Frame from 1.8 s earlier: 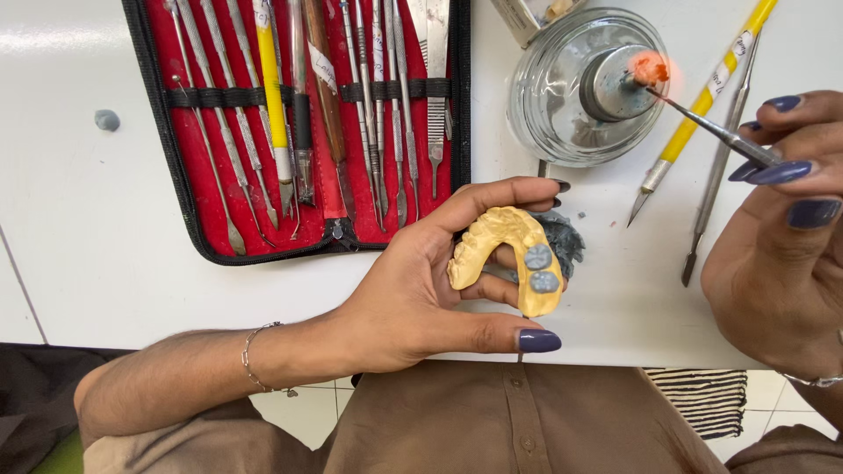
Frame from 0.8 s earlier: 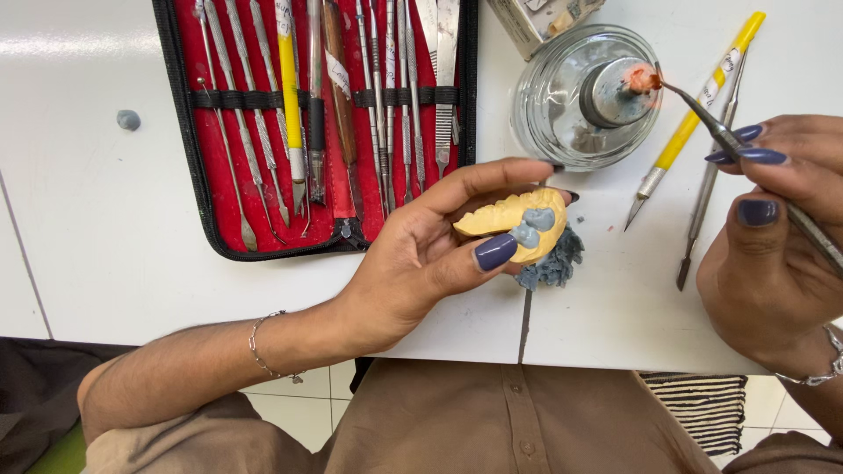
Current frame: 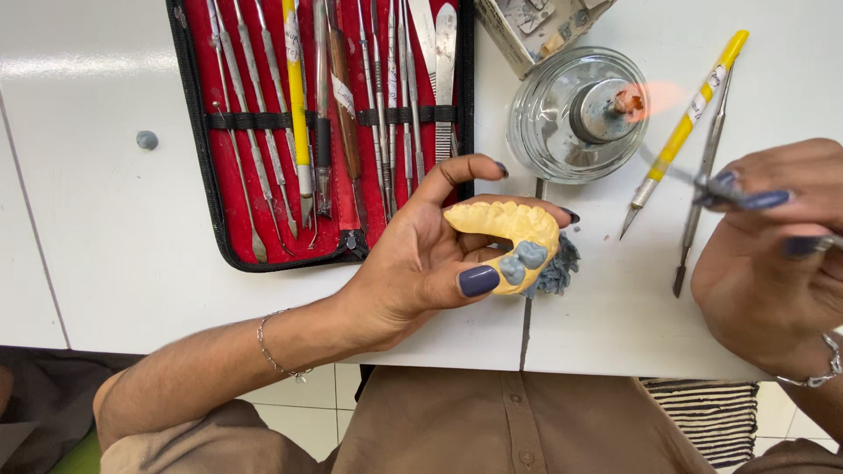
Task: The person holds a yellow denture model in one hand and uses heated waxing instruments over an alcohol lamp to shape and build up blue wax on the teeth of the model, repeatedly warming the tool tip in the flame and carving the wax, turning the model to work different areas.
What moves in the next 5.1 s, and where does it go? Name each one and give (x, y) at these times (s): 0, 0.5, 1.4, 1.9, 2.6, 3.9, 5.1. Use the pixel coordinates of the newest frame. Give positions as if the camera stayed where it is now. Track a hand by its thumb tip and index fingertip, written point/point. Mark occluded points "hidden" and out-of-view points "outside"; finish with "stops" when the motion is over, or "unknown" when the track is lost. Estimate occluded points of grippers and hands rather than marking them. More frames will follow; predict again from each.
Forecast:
yellow denture model with blue wax teeth: (524, 232) (468, 149) (575, 211) (571, 250) (553, 260) (544, 257) (540, 291)
metal waxing instrument with curved tip: (744, 200) (673, 146) (767, 137) (701, 319) (680, 334) (665, 332) (725, 203)
left hand: (489, 269)/(501, 171) (434, 179)/(445, 129) (494, 214)/(542, 152) (507, 271)/(543, 195) (491, 285)/(527, 216) (478, 282)/(519, 213) (449, 281)/(534, 219)
right hand: (777, 220)/(745, 202) (642, 142)/(629, 156) (783, 191)/(773, 156) (715, 328)/(689, 299) (658, 322)/(674, 320) (649, 326)/(662, 320) (738, 241)/(737, 208)

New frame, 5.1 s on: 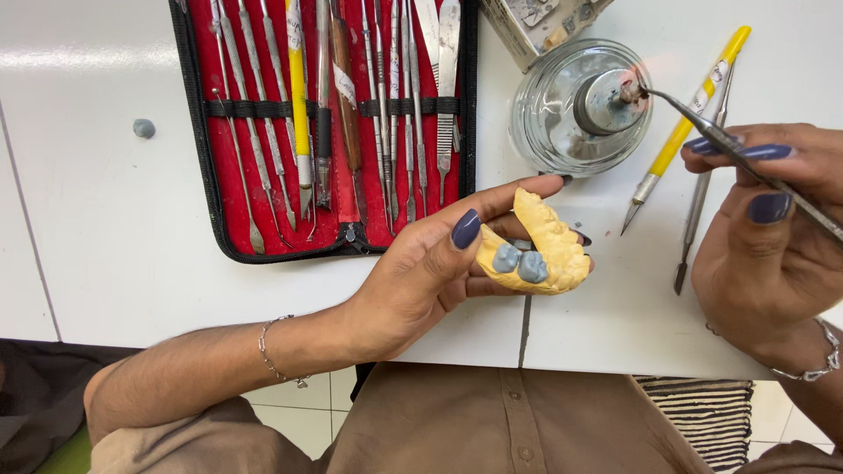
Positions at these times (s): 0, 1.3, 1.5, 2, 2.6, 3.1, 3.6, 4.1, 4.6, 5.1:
yellow denture model with blue wax teeth: (553, 253) (534, 245) (531, 237) (537, 211) (542, 192) (552, 209) (544, 213) (538, 213) stops
metal waxing instrument with curved tip: (747, 162) (723, 221) (714, 205) (772, 134) (735, 151) (679, 262) (664, 276) (655, 276) stops
left hand: (456, 234)/(543, 185) (450, 216)/(526, 177) (444, 212)/(520, 179) (467, 203)/(506, 153) (463, 204)/(511, 137) (496, 247)/(519, 142) (493, 263)/(511, 155) (495, 262)/(509, 154) (485, 263)/(507, 157) (488, 266)/(504, 161)
right hand: (762, 200)/(759, 167) (671, 220)/(661, 217) (668, 209)/(660, 207) (776, 195)/(755, 173) (729, 179)/(734, 163) (680, 263)/(682, 248) (663, 282)/(663, 260) (647, 286)/(651, 264) (644, 282)/(648, 261) (644, 290)/(644, 263)

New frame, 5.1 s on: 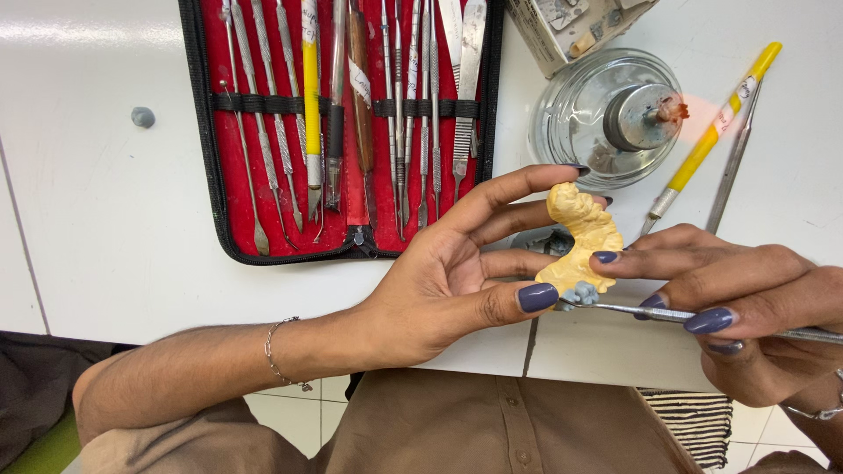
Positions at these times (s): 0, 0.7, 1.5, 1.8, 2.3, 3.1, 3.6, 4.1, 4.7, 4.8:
yellow denture model with blue wax teeth: (590, 244) (581, 235) (576, 235) (582, 237) (573, 245) (545, 214) (550, 223) (584, 245) (599, 258) (597, 257)
metal waxing instrument with curved tip: (718, 323) (707, 334) (693, 333) (762, 237) (775, 175) (729, 211) (752, 229) (787, 161) (718, 322) (715, 323)
left hand: (540, 302)/(553, 179) (516, 264)/(537, 172) (513, 262)/(531, 175) (511, 258)/(538, 167) (492, 233)/(552, 173) (457, 194)/(521, 151) (464, 200)/(529, 168) (501, 253)/(548, 183) (525, 285)/(557, 190) (525, 286)/(555, 190)
right hand: (711, 336)/(715, 307) (689, 337)/(676, 330) (667, 330)/(686, 323) (776, 280)/(759, 234) (765, 225)/(769, 209) (713, 204)/(702, 206) (751, 229)/(736, 217) (781, 247)/(766, 225) (743, 340)/(731, 301) (737, 341)/(725, 302)

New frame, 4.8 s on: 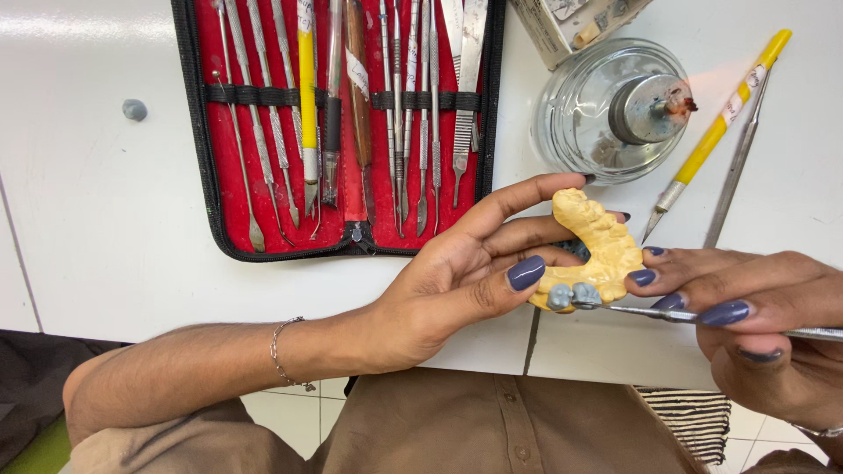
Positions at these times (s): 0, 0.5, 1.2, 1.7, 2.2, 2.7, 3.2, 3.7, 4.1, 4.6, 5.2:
yellow denture model with blue wax teeth: (603, 253) (604, 252) (604, 252) (604, 250) (603, 251) (603, 250) (582, 232) (540, 224) (553, 236) (548, 231) (544, 235)
metal waxing instrument with curved tip: (724, 323) (722, 325) (718, 326) (715, 328) (714, 333) (715, 333) (787, 189) (796, 185) (814, 175) (813, 172) (799, 183)
left hand: (528, 283)/(558, 184) (532, 281)/(559, 185) (541, 284)/(560, 185) (538, 286)/(558, 185) (536, 284)/(554, 186) (537, 283)/(552, 186) (555, 320)/(560, 172) (543, 300)/(543, 188) (510, 253)/(554, 186) (526, 257)/(564, 190) (525, 264)/(551, 210)
right hand: (747, 340)/(735, 300) (747, 352)/(733, 304) (742, 350)/(730, 305) (733, 351)/(725, 307) (738, 363)/(708, 313) (752, 358)/(711, 315) (808, 227)/(796, 216) (805, 222)/(794, 209) (830, 218)/(813, 196) (825, 210)/(807, 196) (840, 221)/(796, 214)

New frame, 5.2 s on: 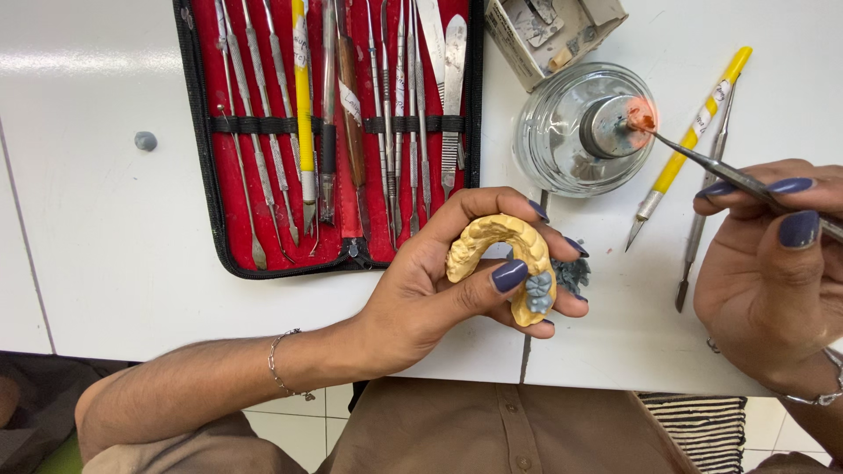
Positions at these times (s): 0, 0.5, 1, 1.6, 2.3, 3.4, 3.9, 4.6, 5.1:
yellow denture model with blue wax teeth: (519, 244) (521, 250) (524, 238) (520, 231) (514, 224) (518, 238) stops
metal waxing instrument with curved tip: (757, 188) (730, 215) (714, 204) (775, 171) (706, 304) (694, 309) (691, 307) (690, 311) (695, 304)
left hand: (501, 270)/(526, 220) (457, 223)/(520, 229) (467, 217)/(535, 185) (447, 216)/(526, 190) (491, 263)/(515, 197) (509, 292)/(519, 216) stops
right hand: (796, 223)/(758, 217) (725, 204)/(693, 236) (690, 201)/(665, 219) (811, 230)/(775, 212) (721, 313)/(707, 289) (692, 318)/(700, 288) (698, 318)/(697, 284) (691, 321)/(692, 287) (709, 311)/(706, 277)

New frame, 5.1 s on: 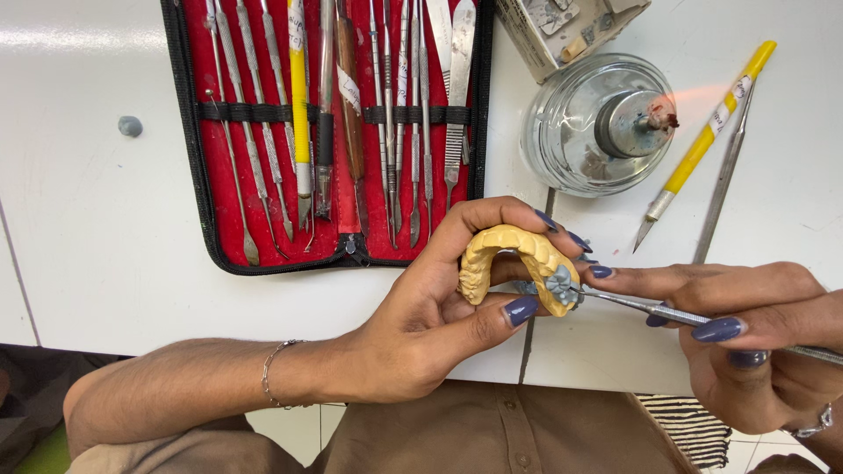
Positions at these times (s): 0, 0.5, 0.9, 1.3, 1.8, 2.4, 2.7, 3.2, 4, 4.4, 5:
yellow denture model with blue wax teeth: (529, 250) (531, 249) (529, 248) (524, 239) (502, 226) (507, 247) (500, 238) (528, 251) (531, 245) (530, 250) (524, 253)
metal waxing instrument with curved tip: (718, 327) (783, 239) (765, 204) (757, 203) (739, 242) (737, 239) (789, 214) (776, 204) (722, 330) (714, 342) (703, 342)
left hand: (517, 312)/(532, 228) (492, 278)/(531, 217) (470, 242)/(537, 178) (477, 260)/(520, 180) (456, 232)/(499, 157) (453, 226)/(502, 180) (438, 220)/(484, 190) (471, 238)/(522, 170) (471, 248)/(535, 212) (477, 255)/(534, 238) (472, 262)/(530, 244)
right hand: (734, 335)/(732, 298) (817, 301)/(779, 260) (786, 274)/(774, 221) (778, 260)/(769, 218) (770, 226)/(733, 262) (759, 226)/(718, 243) (832, 269)/(787, 238) (819, 267)/(788, 213) (712, 323)/(731, 294) (698, 335)/(719, 316) (683, 334)/(704, 315)

